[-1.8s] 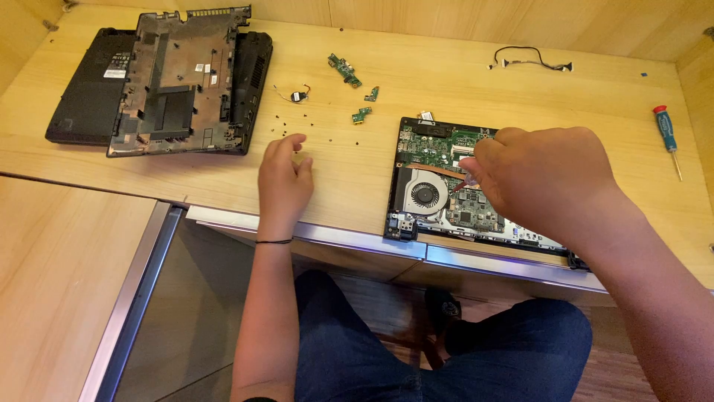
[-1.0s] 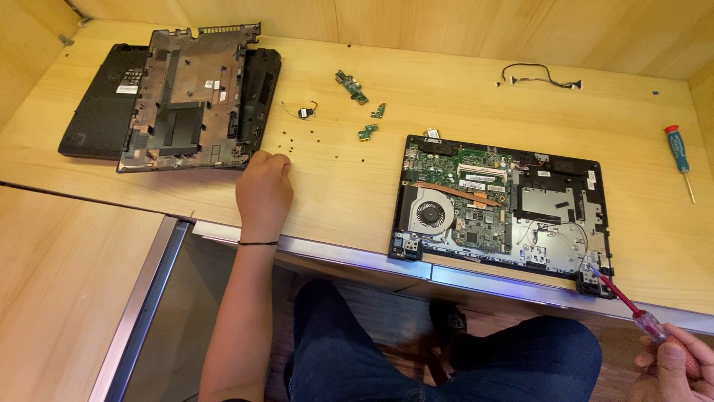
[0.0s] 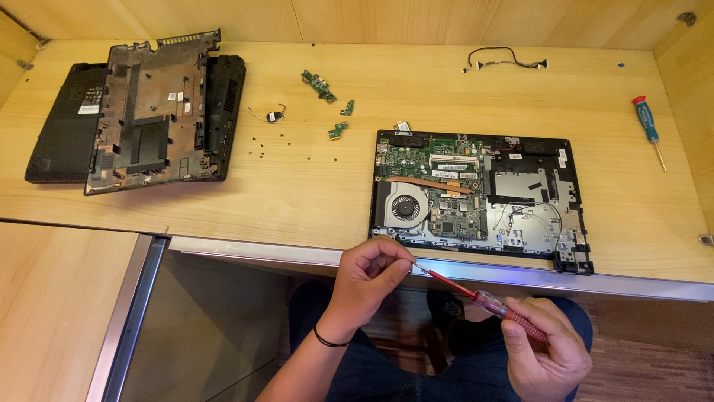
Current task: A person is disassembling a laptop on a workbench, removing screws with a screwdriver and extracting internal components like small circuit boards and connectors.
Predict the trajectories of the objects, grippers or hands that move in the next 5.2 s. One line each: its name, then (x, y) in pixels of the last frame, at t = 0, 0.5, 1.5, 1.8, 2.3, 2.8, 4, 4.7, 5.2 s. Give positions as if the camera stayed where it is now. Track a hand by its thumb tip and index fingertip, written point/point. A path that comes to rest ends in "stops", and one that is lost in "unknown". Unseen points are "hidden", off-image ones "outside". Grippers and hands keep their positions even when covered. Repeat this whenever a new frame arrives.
red-handled screwdriver: (491, 304) (488, 310) (529, 300) (502, 305) (509, 317) (511, 325) (492, 158) (449, 150) (424, 134)
tiny black screw: hidden hidden hidden hidden (430, 269) (434, 277) (437, 186) (425, 189) hidden
left hand: (410, 263)/(412, 261) (410, 263)/(411, 262) (304, 157)/(305, 163) (396, 238)/(395, 236) (424, 268)/(423, 263) (430, 274)/(431, 273) (411, 194)/(418, 179) (409, 191)/(418, 183) (427, 141)/(434, 136)
right hand: (505, 320)/(512, 301) (500, 333)/(513, 313) (550, 313)/(558, 300) (522, 321)/(525, 303) (528, 336)/(533, 317) (529, 345)/(539, 324) (494, 152)/(526, 125) (434, 150)/(456, 119) (429, 145)/(413, 112)

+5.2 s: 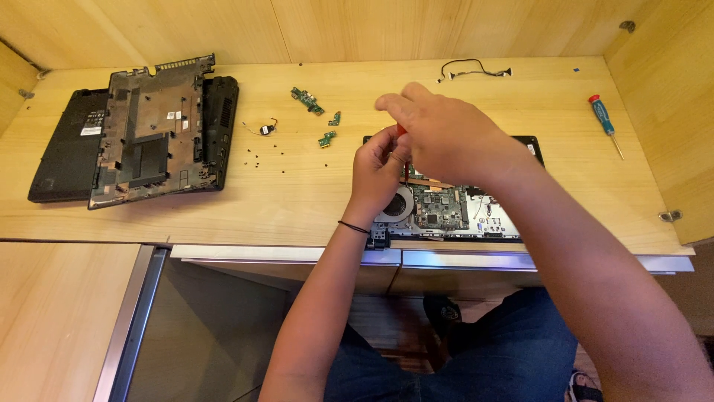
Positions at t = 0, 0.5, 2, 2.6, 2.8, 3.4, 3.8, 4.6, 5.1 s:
red-handled screwdriver: (402, 134) (404, 134) (407, 151) (407, 163) (413, 170) (511, 136) (582, 195) (557, 201) (556, 200)
left hand: (405, 140)/(411, 136) (404, 148)/(417, 149) (406, 149)/(416, 157) (356, 143)/(362, 133) (347, 150)/(349, 141) (313, 172)/(320, 168) (290, 198)/(297, 192) (375, 228)/(378, 192) (383, 215)/(381, 184)
right hand: (406, 142)/(390, 114) (406, 141)/(387, 128) (395, 144)/(422, 132) (400, 161)/(395, 147) (408, 136)/(430, 137) (528, 123)/(544, 120) (593, 206)/(617, 205) (568, 208)/(585, 206) (569, 207)/(586, 206)

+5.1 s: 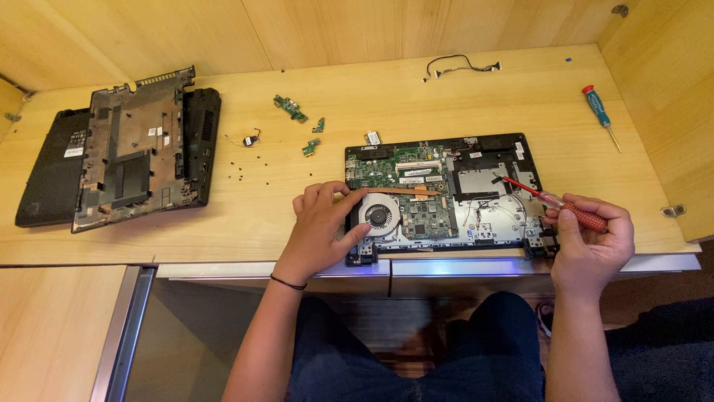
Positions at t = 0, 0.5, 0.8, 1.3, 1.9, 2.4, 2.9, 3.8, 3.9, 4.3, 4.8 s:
red-handled screwdriver: (551, 201) (555, 200) (574, 198) (599, 169) (583, 161) (578, 154) (574, 150) (567, 152) stops
small green circuit board: (319, 126) (319, 126) (319, 126) (319, 126) (319, 126) (319, 126) (319, 126) (319, 126) (319, 126) (319, 126) (333, 155)
left hand: (369, 225)/(367, 192) (370, 214)/(364, 187) (369, 213)/(365, 190) (361, 210)/(363, 192) (278, 126)/(293, 108) (268, 119)/(274, 113) (285, 114)/(280, 104) (278, 125)/(270, 130) (282, 122)/(274, 125) (295, 123)/(298, 121) (316, 126)/(314, 127)
right hand: (565, 207)/(583, 206) (571, 206)/(588, 204) (594, 208)/(613, 207) (610, 184)/(615, 176) (596, 182)/(588, 170) (594, 174)/(581, 167) (588, 170)/(575, 162) (580, 175)/(567, 162) (578, 176)/(567, 163) (576, 172)/(564, 164) (576, 170)/(564, 162)

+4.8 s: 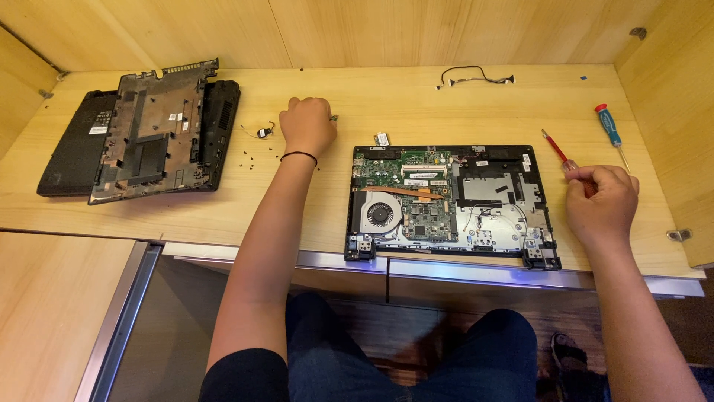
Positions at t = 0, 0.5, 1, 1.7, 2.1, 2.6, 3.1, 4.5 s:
red-handled screwdriver: (570, 168) (567, 167) (567, 166) (567, 167) (567, 168) (568, 167) (566, 168) (604, 166)
small green circuit board: (340, 151) (354, 188) (349, 248) (349, 246) stops
left hand: (328, 123)/(326, 124) (353, 182)/(365, 184) (352, 242)/(355, 237) (351, 254)/(352, 239) (351, 256)/(357, 238) (348, 256)/(362, 240) (348, 255)/(363, 236) (270, 176)/(272, 174)
right hand: (581, 185)/(570, 176) (580, 185)/(568, 175) (579, 182)/(570, 174) (579, 180)/(570, 173) (579, 180)/(571, 174) (577, 179)/(571, 174) (575, 177)/(571, 174) (607, 183)/(612, 167)

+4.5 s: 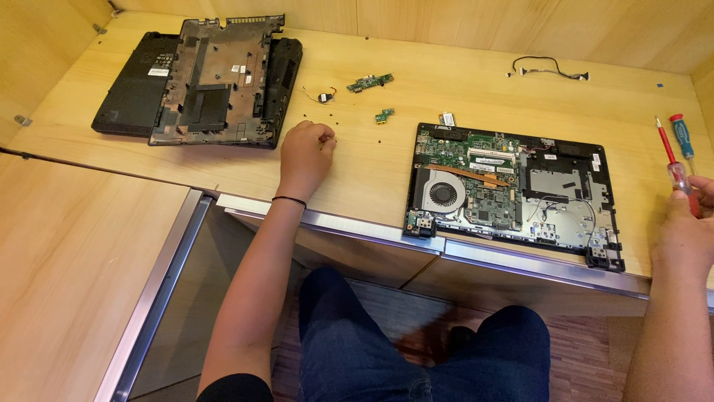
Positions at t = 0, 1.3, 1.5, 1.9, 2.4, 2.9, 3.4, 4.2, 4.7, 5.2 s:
red-handled screwdriver: (678, 176) (551, 270) (547, 268) (541, 269) (529, 259) (467, 192) (454, 185) (437, 169) (420, 169) (423, 170)
tiny black screw: hidden (452, 230) (449, 228) (448, 229) (437, 227) (418, 212) (411, 208) hidden hidden hidden
left hand: (331, 142)/(333, 140) (445, 231)/(447, 230) (442, 229)/(444, 227) (440, 229)/(441, 229) (431, 233)/(433, 221) (398, 230)/(408, 218) (401, 231)/(412, 220) (412, 204)/(413, 183) (434, 174)/(433, 163) (423, 179)/(422, 158)
right hand: (678, 194)/(688, 178) (590, 297)/(599, 276) (586, 297)/(597, 277) (575, 299)/(591, 279) (562, 281)/(575, 262) (468, 197)/(493, 159) (455, 187)/(477, 152) (419, 168)/(438, 134) (456, 159)/(397, 158) (458, 166)/(396, 160)

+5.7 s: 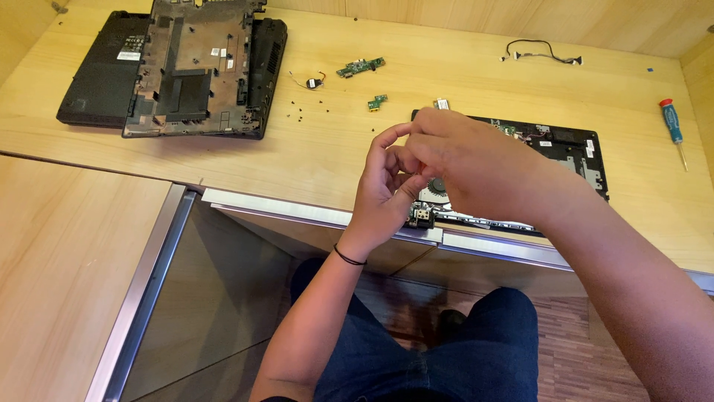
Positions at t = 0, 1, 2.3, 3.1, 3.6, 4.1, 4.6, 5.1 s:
red-handled screwdriver: (419, 168) (553, 242) (513, 306) (510, 306) (499, 304) (492, 294) (504, 222) (451, 193)
tiny black screw: hidden hidden (427, 248) (431, 251) (421, 253) (415, 246) (428, 218) (404, 217)
left hand: (427, 176)/(410, 130) (269, 124)/(285, 129) (424, 245)/(422, 242) (419, 248)/(423, 246) (417, 248)/(416, 249) (412, 239)/(413, 246) (382, 215)/(390, 201) (382, 222)/(400, 218)
right hand: (455, 170)/(424, 179) (564, 255)/(573, 235) (537, 328)/(538, 301) (529, 328)/(531, 301) (515, 325)/(516, 299) (512, 325)/(523, 291) (539, 225)/(570, 212) (457, 190)/(466, 168)

